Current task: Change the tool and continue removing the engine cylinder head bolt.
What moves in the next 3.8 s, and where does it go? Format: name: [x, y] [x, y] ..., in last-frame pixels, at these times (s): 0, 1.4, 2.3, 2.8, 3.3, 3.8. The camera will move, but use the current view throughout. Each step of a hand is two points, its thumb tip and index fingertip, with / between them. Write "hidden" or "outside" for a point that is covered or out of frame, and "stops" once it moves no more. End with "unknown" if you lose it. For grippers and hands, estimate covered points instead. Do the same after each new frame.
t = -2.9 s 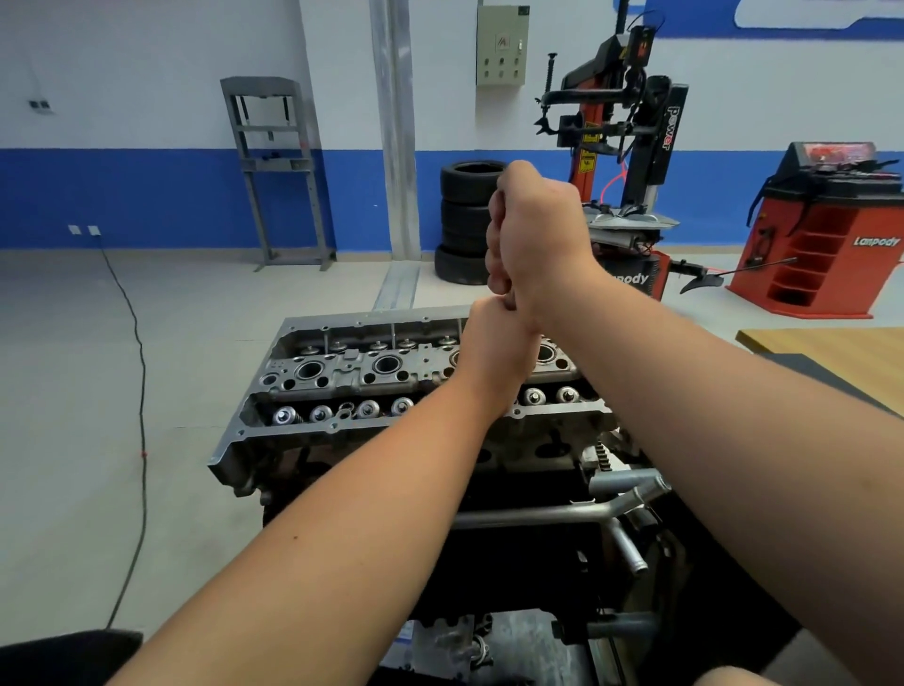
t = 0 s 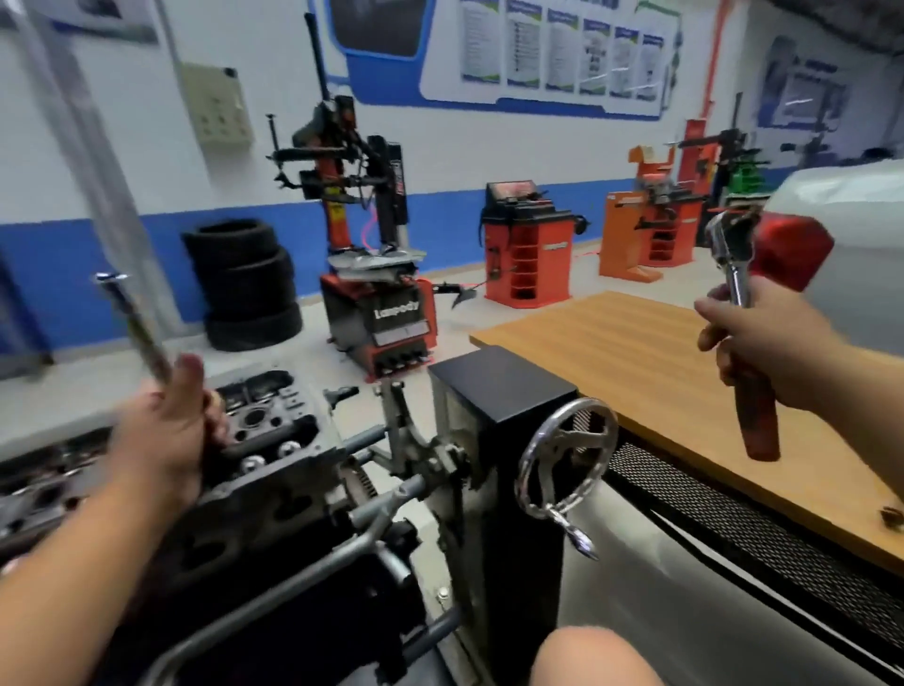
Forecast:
ratchet wrench with red handle: hidden [207, 234] [286, 254] [237, 247] [197, 241] [202, 245]
chrome extension bar with socket bit: hidden [158, 358] [175, 363] [148, 368] [180, 371] [179, 369]

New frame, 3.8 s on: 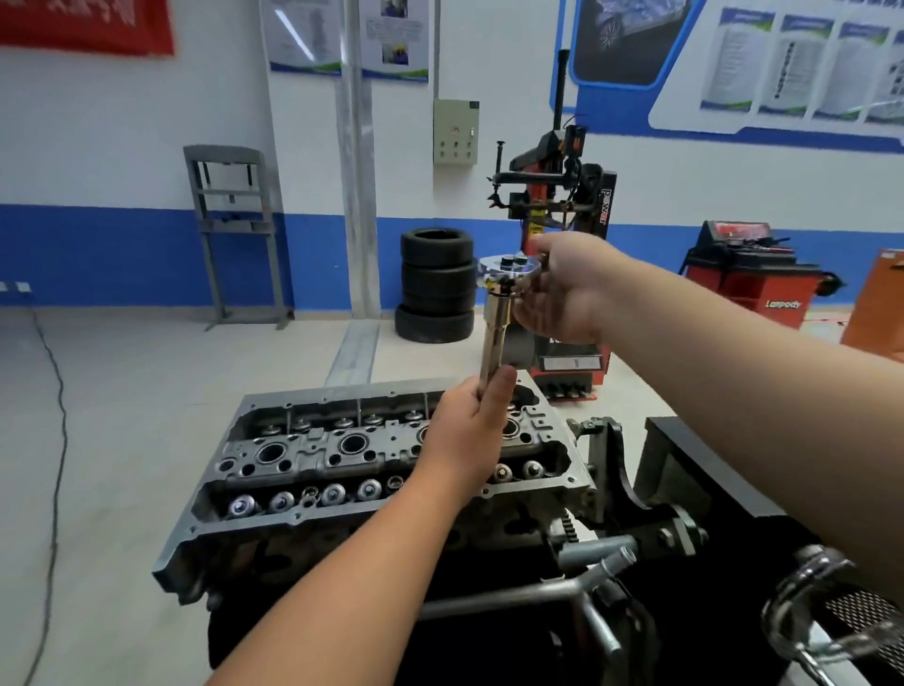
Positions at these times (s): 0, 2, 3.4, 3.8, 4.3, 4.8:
chrome extension bar with socket bit: [490, 373] hidden hidden hidden [497, 400] [473, 388]

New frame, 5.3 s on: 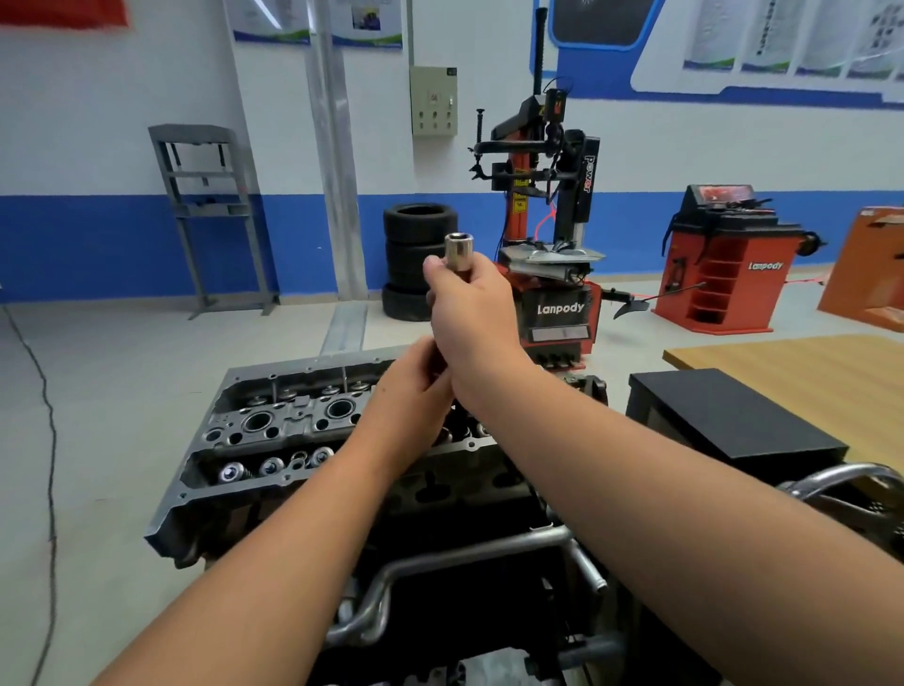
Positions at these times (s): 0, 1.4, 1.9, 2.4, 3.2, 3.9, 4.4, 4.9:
chrome extension bar with socket bit: [456, 325] [453, 346] [456, 340] [462, 341] [453, 352] [467, 343] [456, 343] [455, 350]
left hand: [462, 357]/[468, 360] [474, 360]/[473, 354] [472, 356]/[474, 357] [475, 359]/[482, 358] [477, 362]/[473, 351] [474, 357]/[486, 361] [480, 362]/[474, 360] [480, 362]/[467, 364]
right hand: [424, 261]/[426, 280] [425, 240]/[435, 275] [437, 241]/[442, 267] [436, 230]/[453, 268] [441, 242]/[437, 271] [442, 231]/[461, 264] [433, 245]/[436, 275] [441, 241]/[439, 269]

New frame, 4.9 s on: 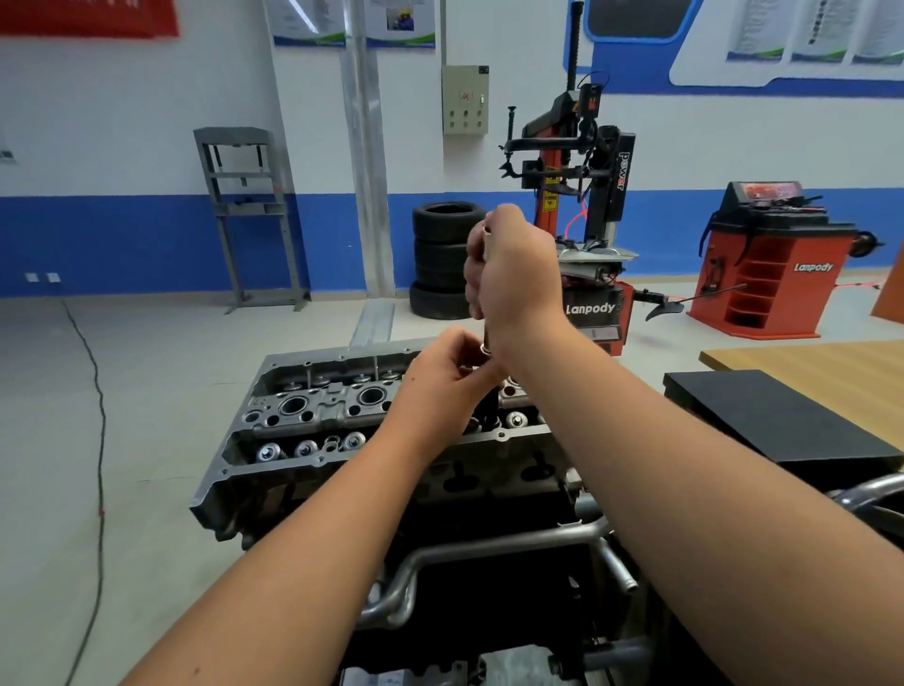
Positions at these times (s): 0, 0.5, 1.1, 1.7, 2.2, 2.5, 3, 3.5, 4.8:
chrome extension bar with socket bit: [487, 338] [488, 339] [497, 330] [497, 329] [502, 329] [491, 396] [487, 346] hidden [496, 329]
left hand: [512, 352]/[499, 354] [510, 350]/[505, 348] [511, 346]/[501, 349] [508, 346]/[517, 348] [499, 342]/[514, 338] [502, 347]/[502, 359] [506, 350]/[507, 362] [490, 362]/[489, 375] [500, 343]/[512, 342]
right hand: [477, 228]/[475, 255] [481, 226]/[478, 259] [470, 218]/[497, 248] [480, 222]/[492, 257] [484, 219]/[503, 254] [478, 225]/[469, 253] [484, 225]/[475, 253] [483, 219]/[466, 257] [467, 214]/[487, 245]

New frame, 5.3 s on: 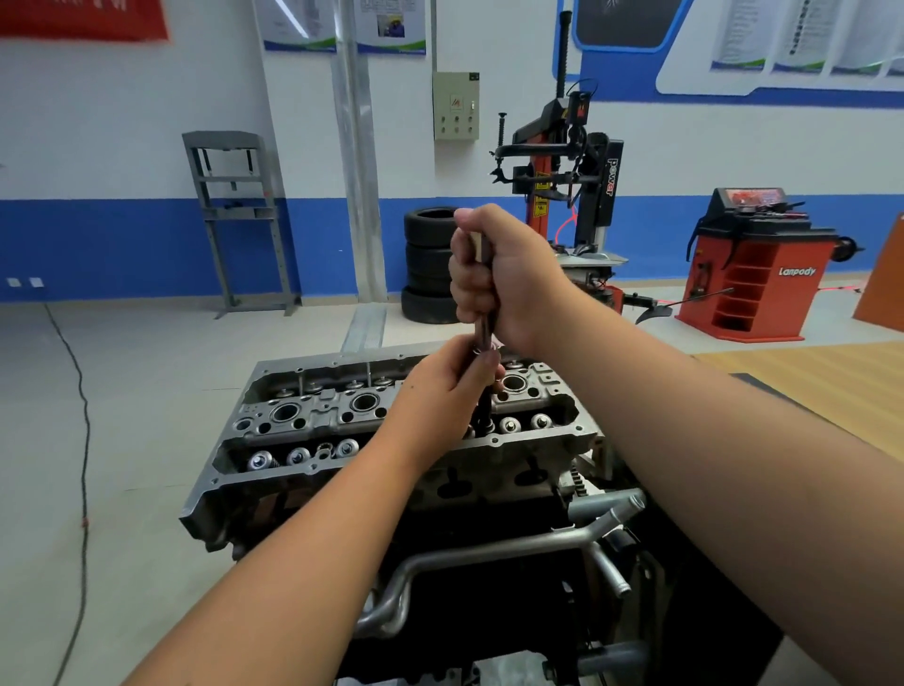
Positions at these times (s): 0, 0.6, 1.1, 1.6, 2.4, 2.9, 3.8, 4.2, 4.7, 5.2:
chrome extension bar with socket bit: [483, 332] [481, 334] [481, 326] [481, 314] [489, 329] stops
left hand: [490, 346]/[502, 356] [496, 347]/[487, 360] [499, 350]/[495, 346] [489, 341]/[500, 341] [498, 347]/[493, 351] [517, 349]/[495, 354] [487, 340]/[506, 351] [501, 345]/[497, 347] stops
right hand: [455, 222]/[467, 259] [462, 213]/[463, 250] [464, 241]/[465, 272] [478, 305]/[465, 307] [471, 200]/[470, 254] [458, 214]/[454, 246] [450, 219]/[476, 251] [460, 221]/[471, 251] [460, 230]/[472, 255] [461, 213]/[477, 257]

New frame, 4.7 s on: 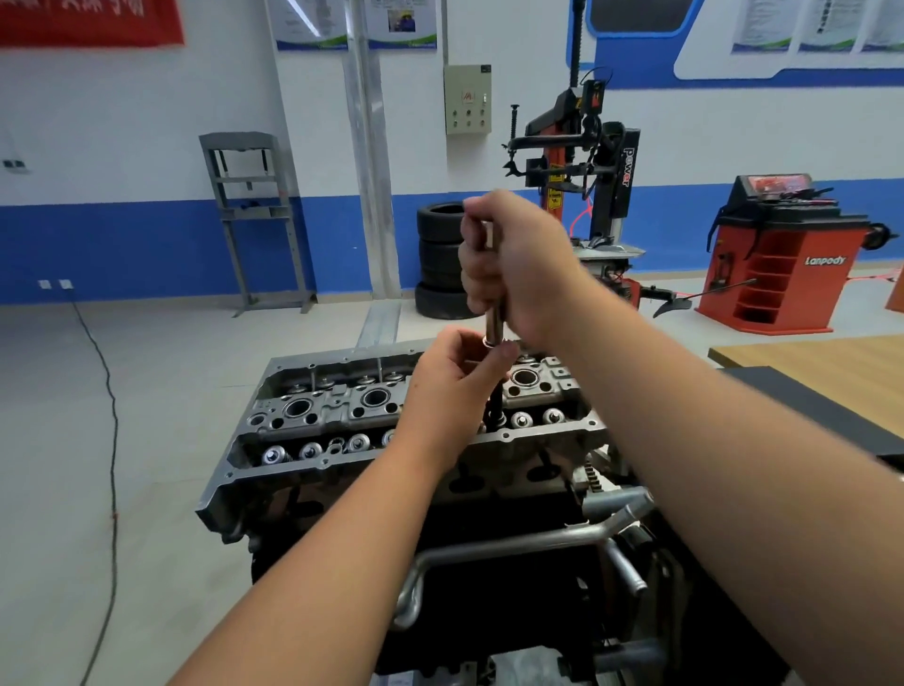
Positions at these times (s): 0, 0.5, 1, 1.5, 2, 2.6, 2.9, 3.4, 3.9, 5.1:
left hand: [517, 341]/[508, 343] [515, 339]/[509, 340] [507, 337]/[511, 334] [502, 338]/[516, 339] [506, 335]/[520, 340] [500, 338]/[519, 350] [506, 336]/[517, 342] [501, 332]/[516, 342] [499, 333]/[518, 342] [501, 338]/[527, 362]
right hand: [467, 223]/[479, 248] [469, 205]/[485, 250] [481, 211]/[500, 244] [480, 204]/[500, 243] [464, 200]/[505, 231] [465, 215]/[474, 252] [481, 210]/[492, 242] [479, 210]/[496, 240] [486, 204]/[502, 240] [482, 207]/[467, 249]

